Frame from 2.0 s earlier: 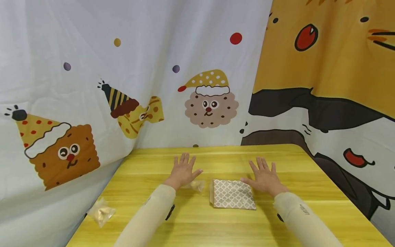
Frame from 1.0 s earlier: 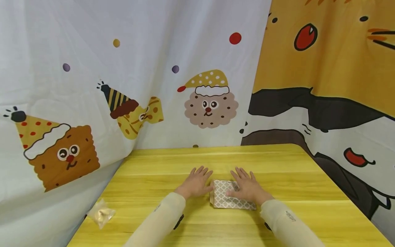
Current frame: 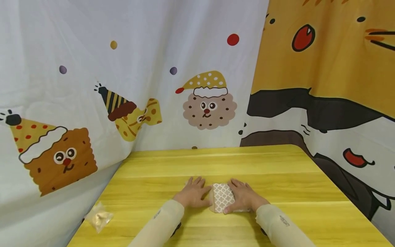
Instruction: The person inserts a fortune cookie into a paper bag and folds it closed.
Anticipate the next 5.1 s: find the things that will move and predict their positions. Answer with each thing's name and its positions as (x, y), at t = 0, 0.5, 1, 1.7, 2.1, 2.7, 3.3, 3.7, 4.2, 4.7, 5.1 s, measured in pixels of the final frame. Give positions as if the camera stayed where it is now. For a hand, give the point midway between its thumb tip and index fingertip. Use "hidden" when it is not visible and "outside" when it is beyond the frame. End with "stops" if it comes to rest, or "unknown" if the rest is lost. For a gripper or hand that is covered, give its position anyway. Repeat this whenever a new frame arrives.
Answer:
left hand: (213, 196) (211, 195) (214, 191) (214, 184) (216, 188) (216, 192) (217, 195) (213, 195) (194, 177) (187, 180) (188, 185)

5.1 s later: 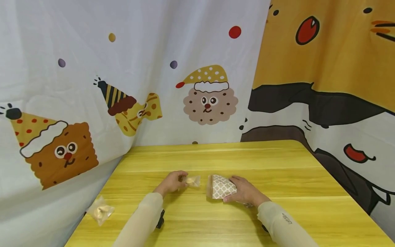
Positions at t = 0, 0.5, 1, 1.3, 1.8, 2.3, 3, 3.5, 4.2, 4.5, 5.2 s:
wrapped fortune cookie: (191, 180) (201, 184) (209, 187) (209, 188) (211, 188) hidden hidden hidden hidden hidden hidden
wrapped fortune cookie: (101, 211) (101, 211) (101, 211) (101, 211) (101, 211) (101, 211) (101, 211) (101, 211) (101, 211) (101, 214) (122, 205)
left hand: (189, 180) (199, 183) (210, 185) (205, 183) (209, 188) (213, 190) (201, 183) (152, 181) (97, 194) (91, 203) (117, 200)

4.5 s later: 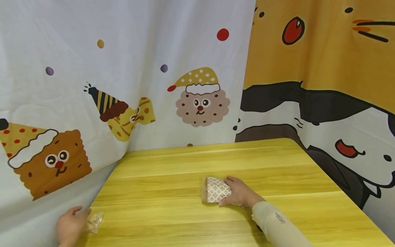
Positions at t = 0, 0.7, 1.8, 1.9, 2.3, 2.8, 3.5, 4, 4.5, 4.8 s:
wrapped fortune cookie: (93, 222) (115, 211) (160, 186) (167, 184) (186, 184) (198, 186) (204, 188) hidden hidden hidden
left hand: (85, 210) (111, 206) (157, 186) (164, 184) (184, 184) (198, 186) (198, 181) (206, 188) (209, 192) (210, 194)

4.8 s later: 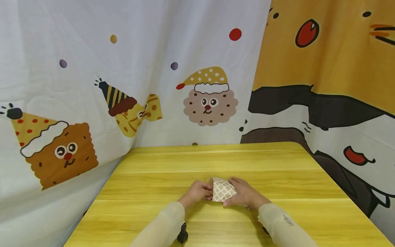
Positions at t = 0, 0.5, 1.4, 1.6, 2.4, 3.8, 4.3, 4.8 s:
patterned paper bag: (228, 191) (225, 176) (218, 176) (219, 180) (220, 184) (219, 190) (222, 192) (220, 194)
left hand: (214, 194) (207, 172) (215, 167) (214, 172) (212, 174) (215, 168) (220, 174) (221, 174)
right hand: (228, 191) (225, 174) (221, 174) (222, 175) (225, 169) (229, 172) (225, 171) (221, 174)

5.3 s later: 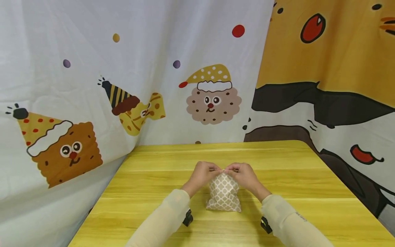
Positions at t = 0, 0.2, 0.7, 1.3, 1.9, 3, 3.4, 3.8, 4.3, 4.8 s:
left hand: (223, 174) (222, 173) (218, 170) (219, 173) (217, 172) (222, 172) (215, 172) (213, 170) (219, 179) (222, 181)
right hand: (226, 173) (226, 173) (229, 171) (231, 172) (231, 170) (228, 173) (231, 173) (233, 172) (230, 177) (228, 181)

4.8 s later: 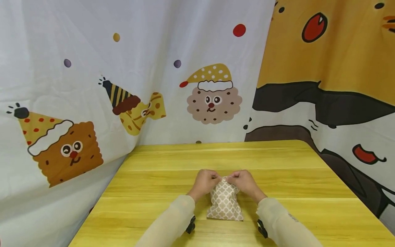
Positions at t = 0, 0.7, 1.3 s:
left hand: (222, 181) (214, 179) (220, 181)

